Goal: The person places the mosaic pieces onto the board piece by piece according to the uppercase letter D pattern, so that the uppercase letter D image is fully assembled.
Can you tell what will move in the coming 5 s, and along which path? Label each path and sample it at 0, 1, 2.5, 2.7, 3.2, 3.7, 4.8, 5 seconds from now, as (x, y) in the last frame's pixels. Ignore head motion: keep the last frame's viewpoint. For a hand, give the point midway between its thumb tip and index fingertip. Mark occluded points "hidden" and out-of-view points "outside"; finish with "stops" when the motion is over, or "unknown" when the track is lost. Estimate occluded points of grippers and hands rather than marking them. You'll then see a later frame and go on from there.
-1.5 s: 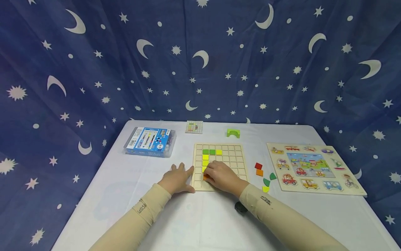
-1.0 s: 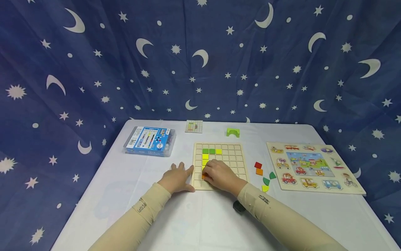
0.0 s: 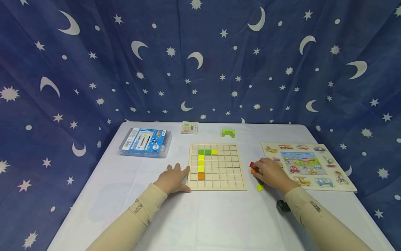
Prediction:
orange square tile: (254, 171) (225, 174) (208, 176) stops
red square tile: (253, 165) (253, 165) hidden (252, 164) (252, 164) (234, 163) (221, 162) (221, 162)
right hand: (253, 172) (223, 175) (239, 165) (249, 165) (251, 165) (232, 164) (220, 163) (224, 163)

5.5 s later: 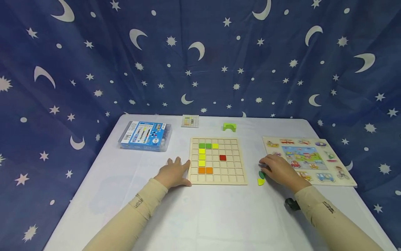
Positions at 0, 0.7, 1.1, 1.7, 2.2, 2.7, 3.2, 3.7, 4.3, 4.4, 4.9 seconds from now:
yellow quarter-circle tile: (261, 182) (259, 181) (229, 170) (215, 170) stops
green quarter-circle tile: (261, 175) (261, 175) (261, 175) (261, 175) (261, 174) (261, 174) (262, 170) (250, 168) (224, 162) stops
right hand: (259, 167) (255, 182) (227, 173) (212, 171) (227, 166) (259, 174) (258, 172) (246, 170) (221, 164) stops

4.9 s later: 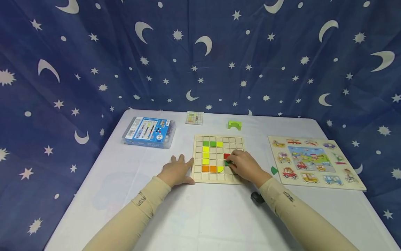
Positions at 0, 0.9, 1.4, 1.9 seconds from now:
right hand: (227, 163) (271, 169) (272, 169) unknown

